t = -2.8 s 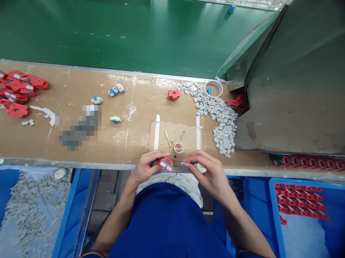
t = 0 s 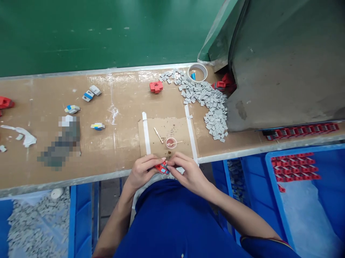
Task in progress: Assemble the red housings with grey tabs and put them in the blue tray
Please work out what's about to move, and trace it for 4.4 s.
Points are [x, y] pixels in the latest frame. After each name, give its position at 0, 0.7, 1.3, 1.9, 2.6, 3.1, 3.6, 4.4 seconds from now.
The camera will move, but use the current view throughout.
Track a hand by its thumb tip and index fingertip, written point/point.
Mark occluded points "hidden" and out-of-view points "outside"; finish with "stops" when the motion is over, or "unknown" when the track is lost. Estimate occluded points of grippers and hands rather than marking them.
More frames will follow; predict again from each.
red housing: [162, 168] [163, 171] [168, 165] [170, 169] [169, 169] [162, 169] [161, 173] [169, 170]
small grey tab: [165, 165] [165, 168] [169, 165] [171, 169] [170, 168] [159, 168] [161, 173] [172, 168]
left hand: [163, 169]/[167, 162] [160, 169]/[165, 167] [160, 170]/[163, 168] [164, 173]/[167, 173] [162, 173]/[164, 174] [163, 176]/[164, 157] [161, 177]/[168, 165] [169, 180]/[162, 165]
right hand: [167, 166]/[166, 171] [164, 167]/[165, 167] [167, 173]/[165, 162] [170, 177]/[167, 168] [169, 177]/[166, 166] [172, 172]/[168, 165] [168, 173]/[171, 179] [171, 181]/[173, 164]

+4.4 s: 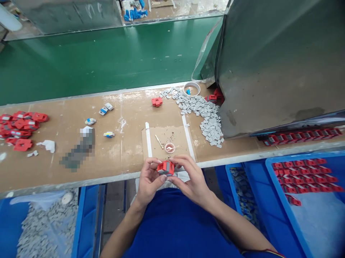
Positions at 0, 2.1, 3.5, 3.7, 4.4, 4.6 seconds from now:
red housing: [157, 102] [157, 102] [171, 164] [164, 171] [157, 161] [158, 161]
left hand: [166, 177]/[160, 165] [141, 152]/[139, 152] [174, 178]/[172, 150] [174, 177]/[174, 159] [164, 164]/[161, 157] [161, 164]/[161, 156]
right hand: [167, 177]/[168, 162] [274, 147]/[270, 151] [177, 157]/[163, 154] [166, 163]/[159, 167] [176, 145]/[173, 147] [174, 146]/[172, 148]

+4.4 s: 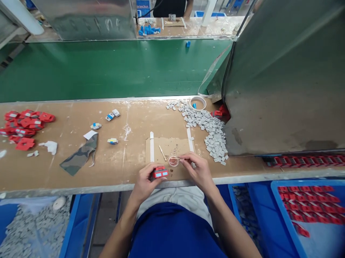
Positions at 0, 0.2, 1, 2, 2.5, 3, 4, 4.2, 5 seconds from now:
red housing: [159, 173] [160, 173] [162, 175] [161, 175] [161, 174] [159, 175] [161, 182] stops
thin wooden applicator stick: [178, 159] [176, 158] [172, 171] [178, 165] [177, 160] stops
small grey tab: hidden hidden hidden hidden hidden [194, 126] [164, 177] stops
left hand: [167, 177]/[164, 169] [164, 177]/[164, 168] [164, 177]/[165, 172] [165, 178]/[165, 172] [163, 176]/[164, 171] [161, 177]/[162, 172] [163, 185]/[164, 175] stops
right hand: [180, 159]/[177, 160] [179, 160]/[177, 162] [178, 170]/[180, 176] [184, 165]/[184, 168] [194, 139]/[190, 136] [197, 128]/[192, 128] [166, 177]/[165, 178] [166, 177]/[166, 181] [168, 180]/[166, 186]

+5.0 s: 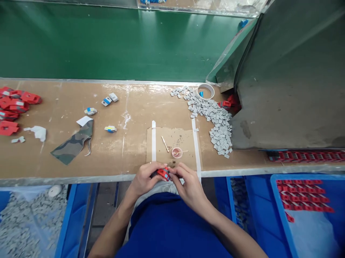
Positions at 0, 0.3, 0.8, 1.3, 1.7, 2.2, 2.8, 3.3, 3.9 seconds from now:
red housing: [164, 173] [164, 177] [164, 181] [167, 178] [172, 177] [174, 178] [173, 176] [170, 173] [168, 176]
small grey tab: [167, 171] [168, 173] [168, 178] [171, 176] [174, 175] [175, 177] [174, 175] [172, 176] [169, 176]
left hand: [166, 176]/[167, 169] [166, 179]/[169, 171] [165, 183]/[170, 180] [168, 187]/[169, 175] [168, 179]/[169, 177] [170, 180]/[169, 179] [168, 181]/[168, 179] [169, 180]/[168, 165] [170, 182]/[174, 169]
right hand: [171, 172]/[169, 178] [169, 174]/[168, 177] [165, 180]/[171, 183] [171, 184]/[167, 174] [174, 182]/[171, 171] [174, 184]/[172, 173] [173, 183]/[171, 173] [177, 178]/[172, 169] [175, 178]/[174, 180]

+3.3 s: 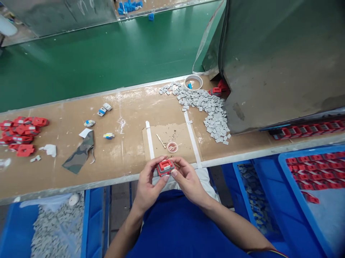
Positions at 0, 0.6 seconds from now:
right hand: [170, 171]/[167, 163] [170, 172]/[170, 173]

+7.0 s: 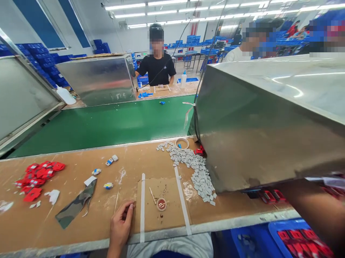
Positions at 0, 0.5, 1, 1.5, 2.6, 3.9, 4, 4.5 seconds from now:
bunch of red housings: hidden outside [144, 165] [142, 174] [147, 167] stops
red housing: hidden hidden hidden hidden [145, 215] [150, 220] stops
thin wooden applicator stick: [164, 204] [164, 204] [164, 204] [164, 204] [162, 201] [153, 213] stops
left hand: [133, 205]/[134, 204] [135, 206]/[137, 204] [126, 212]/[132, 212] [130, 207]/[129, 193] [148, 220]/[148, 210] [154, 221]/[154, 214] stops

